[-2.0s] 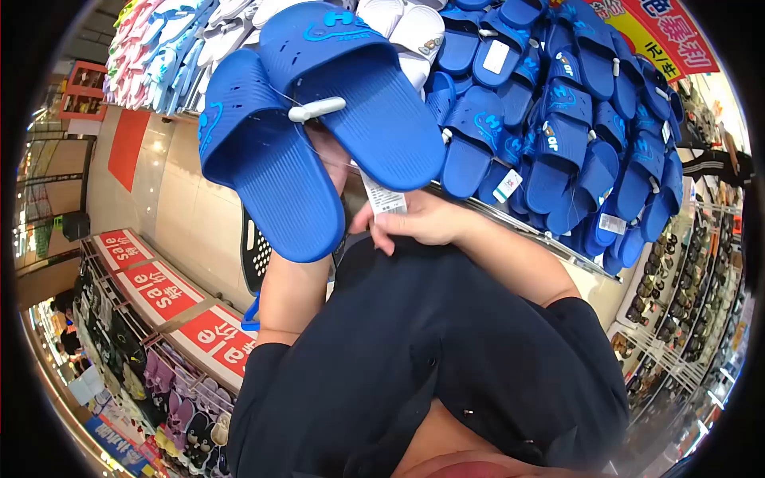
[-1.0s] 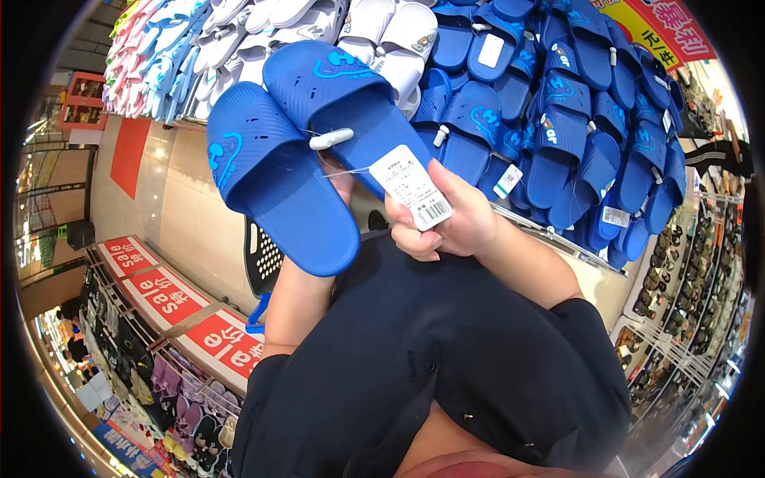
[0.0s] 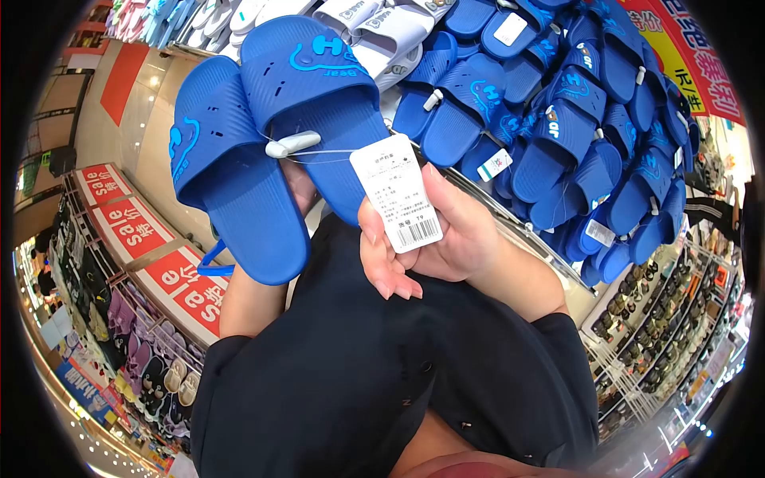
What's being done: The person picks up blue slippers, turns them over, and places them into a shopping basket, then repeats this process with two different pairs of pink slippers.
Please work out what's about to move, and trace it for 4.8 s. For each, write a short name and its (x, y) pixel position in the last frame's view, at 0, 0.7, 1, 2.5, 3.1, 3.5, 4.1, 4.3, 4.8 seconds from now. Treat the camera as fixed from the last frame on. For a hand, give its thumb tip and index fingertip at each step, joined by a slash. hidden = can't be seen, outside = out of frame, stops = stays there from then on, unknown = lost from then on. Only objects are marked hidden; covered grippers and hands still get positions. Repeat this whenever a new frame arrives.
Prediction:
pair of blue slippers: (277, 143) (313, 132) (252, 189) (203, 188) (234, 165) (237, 157) (229, 188) stops
black shopping basket with blue handle: (234, 172) (234, 172) (234, 172) (234, 172) (234, 172) (234, 172) (227, 176) (228, 183) (224, 201)
left hand: (247, 124)/(290, 99) (265, 116)/(306, 93) (253, 150)/(293, 125) (234, 192)/(229, 194) (250, 169)/(244, 172) (245, 173)/(242, 175) (234, 251)/(233, 261) (232, 251)/(234, 265) (236, 246)/(243, 260)
right hand: (435, 151)/(369, 237) (416, 200)/(409, 187) (403, 145)/(380, 114) (266, 160)/(251, 131) (366, 145)/(352, 118) (360, 146)/(346, 121) (367, 150)/(348, 130) (366, 151)/(348, 131) (368, 154)/(353, 137)

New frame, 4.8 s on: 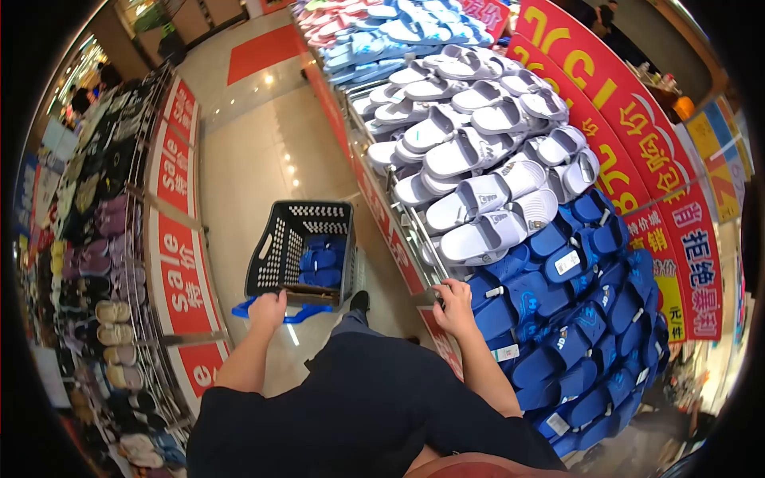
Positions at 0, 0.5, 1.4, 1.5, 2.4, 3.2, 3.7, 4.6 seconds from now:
black shopping basket with blue handle: (304, 253) (285, 226) (297, 175) (298, 172) (277, 189) (296, 205) (306, 187) (306, 187)
left hand: (284, 292)/(277, 305) (296, 256)/(289, 267) (274, 197)/(264, 203) (272, 198)/(262, 202) (250, 232)/(244, 235) (254, 235)/(251, 230) (354, 273)/(356, 266) (415, 277)/(421, 271)
right hand: (438, 305)/(436, 288) (440, 299)/(441, 281) (459, 282)/(461, 282) (460, 283)/(462, 282) (461, 282)/(461, 282) (457, 283)/(459, 281) (495, 284)/(501, 275) (649, 306)/(649, 309)

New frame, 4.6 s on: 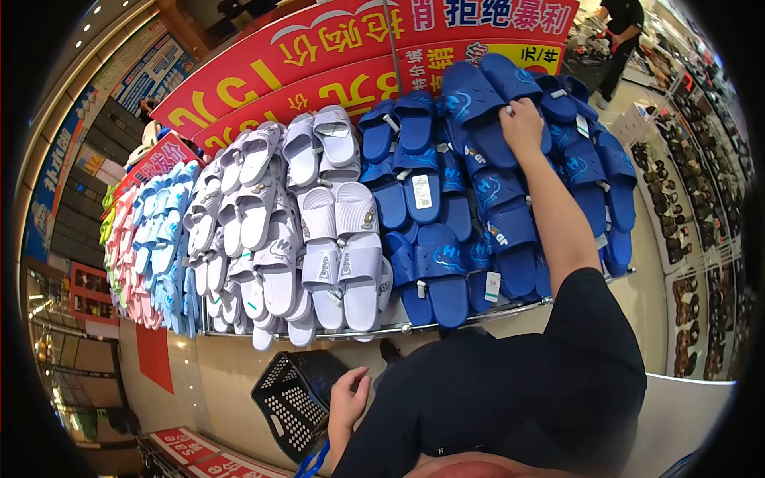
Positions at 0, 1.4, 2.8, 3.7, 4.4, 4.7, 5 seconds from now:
pair of blue slippers: (496, 108) (352, 311) (357, 292) (316, 423) (300, 401) (307, 392) (311, 394)
left hand: (368, 380)/(365, 371) (276, 305)/(304, 291) (316, 341)/(332, 326) (311, 433)/(299, 424) (292, 406)/(288, 402) (308, 405)/(307, 403) (307, 405)/(306, 402)
right hand: (504, 108)/(509, 107) (392, 288)/(375, 280) (364, 330)/(371, 281) (363, 348)/(355, 338) (370, 350)/(359, 336) (372, 350)/(360, 337) (363, 351)/(352, 340)

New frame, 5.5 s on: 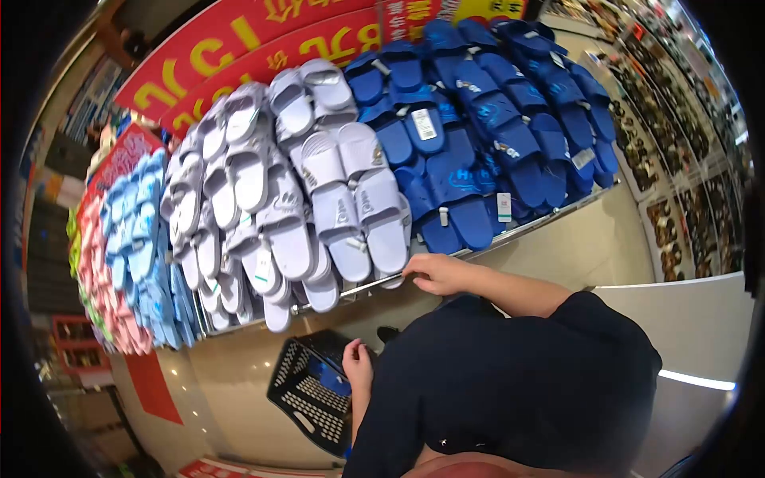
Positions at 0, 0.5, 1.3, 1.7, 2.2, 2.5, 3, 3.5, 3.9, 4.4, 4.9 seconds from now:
pair of blue slippers: (385, 74) (385, 74) (385, 74) (385, 74) (383, 67) (391, 59) (412, 171) (430, 210) (405, 225) (376, 242) (307, 299)
left hand: (362, 345)/(361, 340) (372, 329)/(372, 324) (378, 334)/(378, 329) (379, 338)/(378, 334) (404, 361)/(403, 357) (404, 343)/(402, 339) (381, 237)/(382, 198) (384, 230)/(385, 203) (356, 252)/(354, 221) (364, 296)/(317, 284) (333, 280)/(334, 253)
right hand: (419, 280)/(407, 273) (534, 166)/(548, 161) (462, 171)/(462, 156) (428, 79)/(438, 73) (402, 74)/(419, 60) (417, 50)/(423, 42) (486, 168)/(468, 147) (511, 195)/(471, 188) (456, 184)/(432, 190) (415, 189)/(395, 204) (389, 340)/(361, 324)

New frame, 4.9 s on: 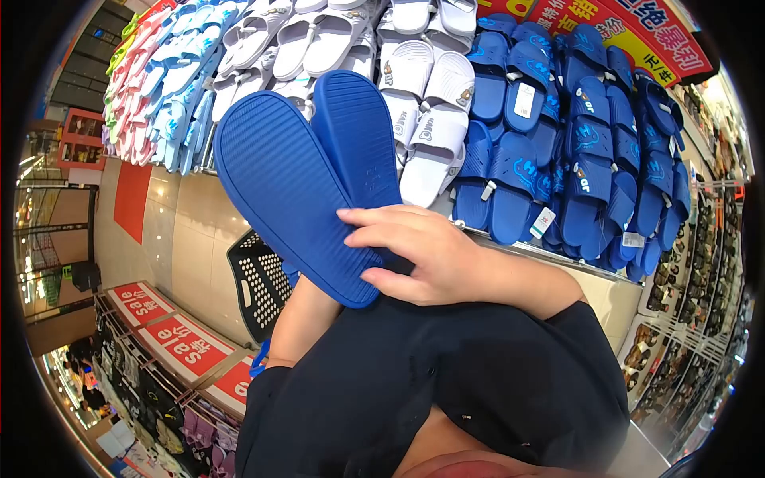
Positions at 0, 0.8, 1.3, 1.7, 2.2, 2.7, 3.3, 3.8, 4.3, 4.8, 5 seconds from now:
pair of blue slippers: (317, 185) (266, 188) (288, 181) (287, 181) (284, 187) (284, 194) (292, 185) (308, 166) (484, 167) (513, 186) (509, 190)
left hand: (355, 182)/(371, 156) (278, 169)/(315, 139) (291, 177)/(327, 140) (288, 173)/(335, 143) (294, 175)/(333, 149) (297, 186)/(340, 152) (305, 176)/(343, 149) (350, 164)/(370, 135) (460, 175)/(447, 109) (502, 187)/(496, 166) (502, 190)/(494, 172)
right hand: (374, 276)/(356, 244) (384, 264)/(378, 267) (402, 216)/(370, 204) (408, 223)/(374, 214) (420, 204)/(379, 235) (437, 197)/(381, 270) (405, 226)/(394, 230) (412, 222)/(405, 216) (502, 209)/(487, 185) (536, 211)/(520, 196) (535, 212)/(518, 200)

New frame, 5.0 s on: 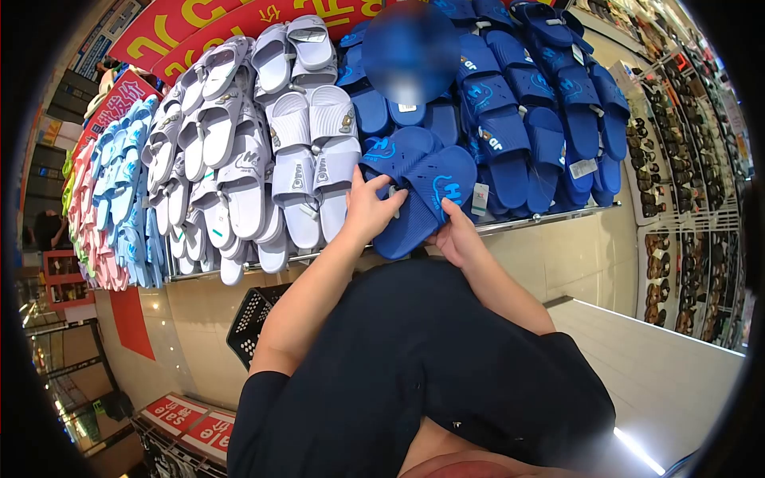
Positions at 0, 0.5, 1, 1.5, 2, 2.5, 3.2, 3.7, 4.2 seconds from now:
pair of blue slippers: (416, 189) (429, 181) (323, 268) (278, 379) (276, 346) (275, 332) (288, 337) stops
black shopping basket with blue handle: (256, 323) (256, 323) (256, 323) (256, 323) (256, 323) (256, 323) (256, 323) (244, 353) (258, 342)
left hand: (404, 195)/(393, 180) (421, 193)/(410, 180) (314, 307)/(301, 306) (268, 381)/(265, 381) (264, 355)/(262, 351) (258, 341)/(258, 336) (302, 328)/(299, 321) (311, 390)/(300, 386) (310, 407)/(303, 408)
right hand: (446, 199)/(428, 194) (460, 212)/(438, 202) (385, 261)/(365, 254) (373, 235)/(376, 236) (390, 229)/(395, 234) (385, 232)/(389, 235) (380, 233)/(381, 235) stops

